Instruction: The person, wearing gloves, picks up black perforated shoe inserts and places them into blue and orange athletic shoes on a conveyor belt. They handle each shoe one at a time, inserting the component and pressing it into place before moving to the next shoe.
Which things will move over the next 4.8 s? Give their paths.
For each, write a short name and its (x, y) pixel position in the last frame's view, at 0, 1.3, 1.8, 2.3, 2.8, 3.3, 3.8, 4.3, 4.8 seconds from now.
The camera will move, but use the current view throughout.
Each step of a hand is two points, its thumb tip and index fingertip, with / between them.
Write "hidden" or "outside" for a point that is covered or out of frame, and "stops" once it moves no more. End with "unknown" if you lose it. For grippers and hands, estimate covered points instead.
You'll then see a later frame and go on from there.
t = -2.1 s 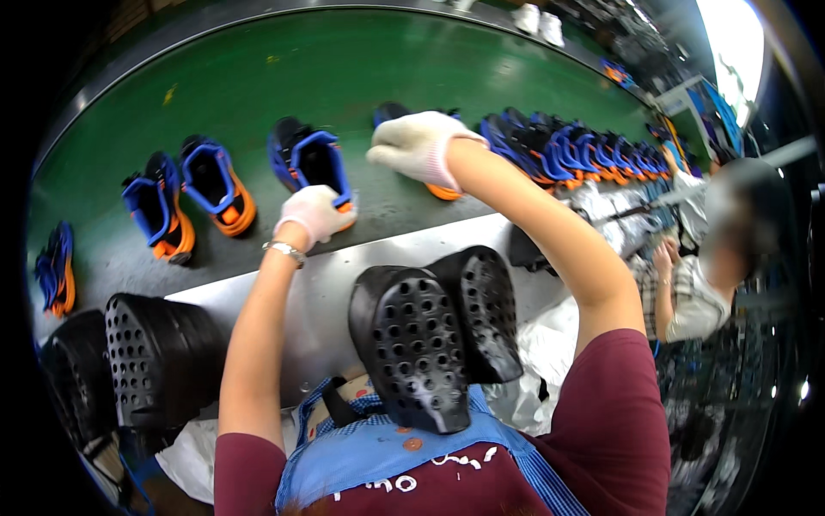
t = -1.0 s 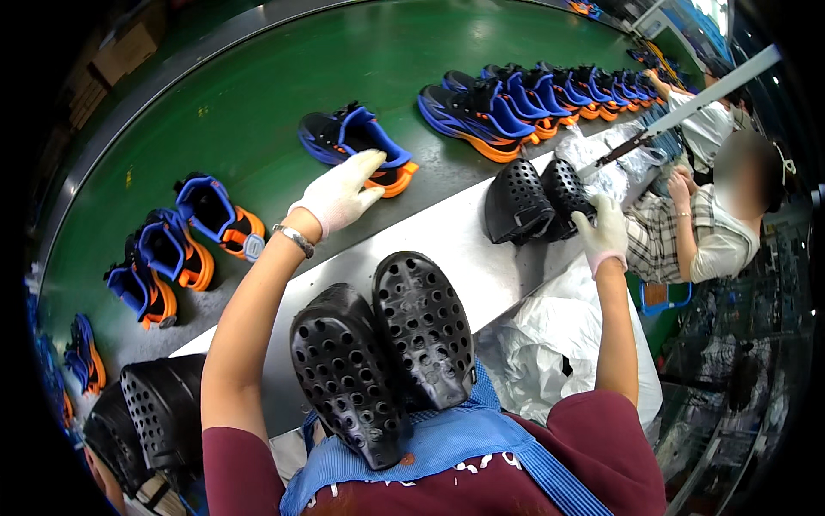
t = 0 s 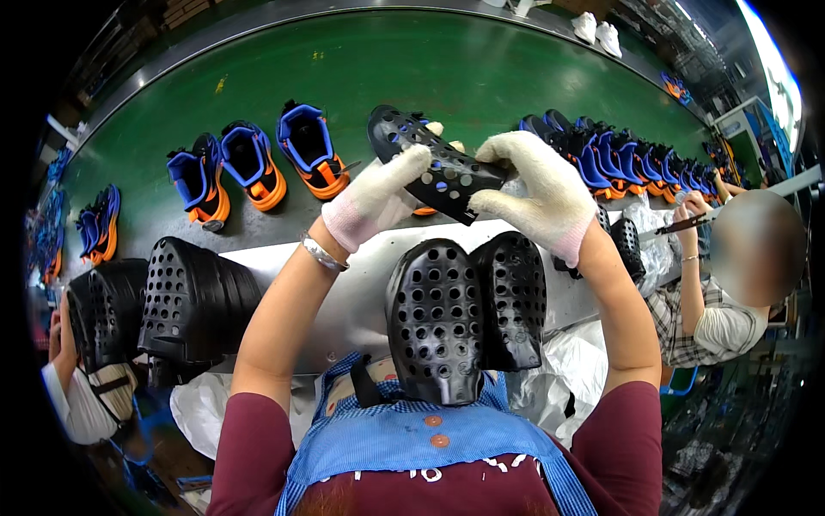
blue and orange athletic shoe: hidden (401, 154) (404, 150) (397, 150) (391, 153) (396, 153) (365, 142) stops
blue and orange athletic shoe: (563, 159) (563, 159) (563, 159) (557, 160) (503, 151) (469, 155) (469, 155) (466, 150) (459, 143)
blue and orange athletic shoe: (590, 154) (590, 154) (590, 154) (582, 147) (543, 150) (496, 138) stops
black perforated shoe insert: hidden hidden hidden (612, 237) (614, 236) (616, 234) (618, 233) (636, 231) (508, 153)
left hand: (420, 145)/(444, 131) (435, 203)/(427, 200) (433, 200)/(423, 200) (424, 194)/(409, 198) (419, 191)/(407, 191) (418, 186)/(403, 177) (437, 178)/(440, 148) (473, 182)/(476, 168) (501, 109)/(522, 113)
right hand: (480, 201)/(487, 155) (408, 163)/(417, 162) (388, 147)/(398, 140) (593, 147)/(603, 149) (530, 143)/(538, 146) (609, 175)/(607, 163) (620, 255)/(634, 243) (635, 256)/(650, 246) (571, 159)/(554, 140)

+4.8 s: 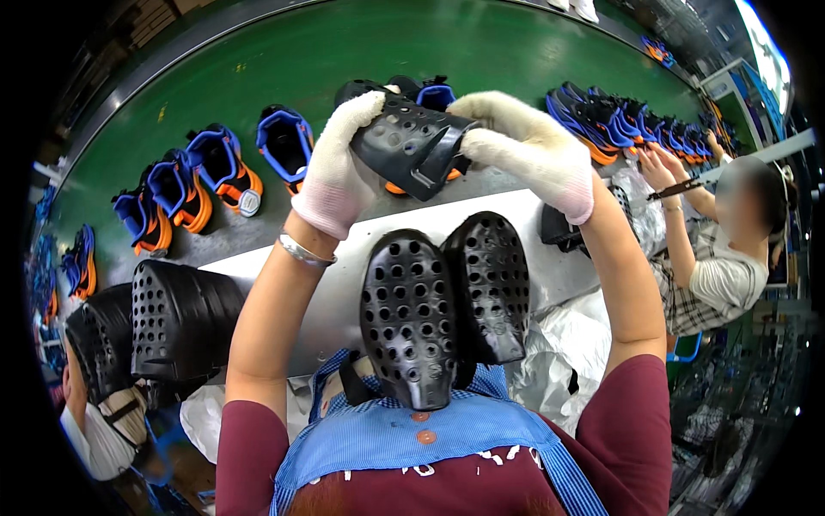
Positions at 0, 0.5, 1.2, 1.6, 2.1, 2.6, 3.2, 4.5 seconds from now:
blue and orange athletic shoe: (377, 134) (360, 130) (367, 132) (361, 135) (367, 135) (333, 136) (321, 135) (321, 135)
blue and orange athletic shoe: (432, 106) (432, 106) (432, 106) (432, 106) (432, 106) (432, 106) (406, 125) (398, 116)
black perforated shoe insert: hidden hidden hidden hidden hidden (623, 207) (640, 191) (441, 128)
left hand: (374, 99)/(410, 94) (395, 150)/(398, 152) (405, 180)/(401, 180) (391, 181)/(394, 181) (402, 176)/(386, 173) (357, 166)/(343, 154) (425, 169)/(423, 142) (438, 164)/(432, 152)
right hand: (462, 138)/(453, 117) (427, 161)/(457, 156) (377, 131)/(381, 125) (379, 132)/(382, 132) (430, 126)/(444, 123) (624, 228)/(640, 211) (645, 223)/(658, 211) (465, 120)/(492, 133)

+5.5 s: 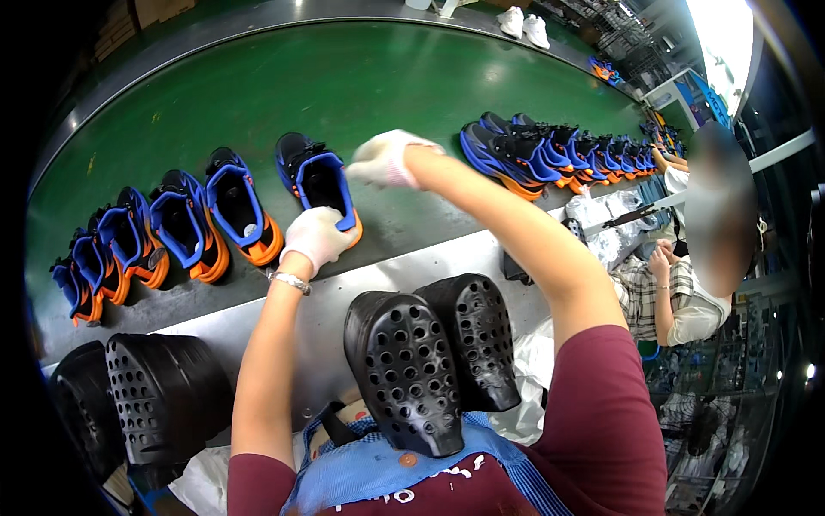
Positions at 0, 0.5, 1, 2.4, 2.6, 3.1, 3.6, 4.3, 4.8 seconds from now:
blue and orange athletic shoe: (318, 184) (313, 191) (309, 193) (308, 198) (314, 197) (300, 200) stops
blue and orange athletic shoe: (503, 160) (500, 163) (466, 161) (404, 180) (404, 180) (404, 180) (404, 180) (380, 175) (369, 179)
blue and orange athletic shoe: (528, 150) (524, 149) (501, 162) (434, 165) stops
black perforated shoe insert: hidden (542, 243) (542, 243) (547, 238) (563, 239) (433, 202) (403, 202) hidden hidden
left hand: (354, 229)/(339, 240) (349, 233)/(334, 241) (348, 231)/(329, 245) (333, 228)/(316, 220) (332, 230)/(318, 204) (424, 159)/(440, 155) (379, 165)/(393, 174) (416, 230)/(408, 212) (412, 229)/(395, 229)
right hand: (352, 174)/(363, 173) (534, 165)/(546, 153) (495, 159)/(502, 156) (559, 263)/(574, 256) (573, 268)/(588, 261) (509, 236)/(503, 205) (441, 223)/(450, 210) (398, 191)/(411, 190) (371, 161)/(375, 153)

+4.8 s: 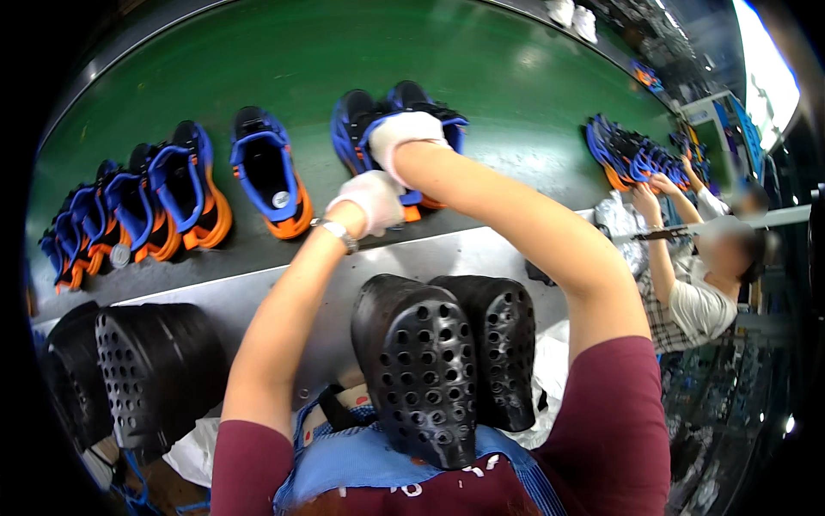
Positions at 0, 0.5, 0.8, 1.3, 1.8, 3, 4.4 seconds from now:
blue and orange athletic shoe: (367, 148) (372, 151) (368, 152) (340, 150) (334, 152) stops
blue and orange athletic shoe: (428, 129) (428, 129) (428, 129) (428, 129) (428, 129) (418, 135) (406, 145)
black perforated shoe insert: hidden (606, 250) (606, 250) (605, 250) (625, 241) (468, 173) hidden
left hand: (409, 211)/(390, 207) (406, 206)/(382, 213) (408, 200)/(386, 203) (367, 199)/(357, 170) (389, 176)/(382, 144) (437, 196)/(432, 180) (427, 196)/(418, 193)
right hand: (369, 129)/(376, 120) (443, 152)/(454, 154) (617, 244)/(618, 241) (603, 272)/(620, 263) (623, 272)/(640, 263) (502, 184)/(514, 179) (428, 151)/(434, 146)

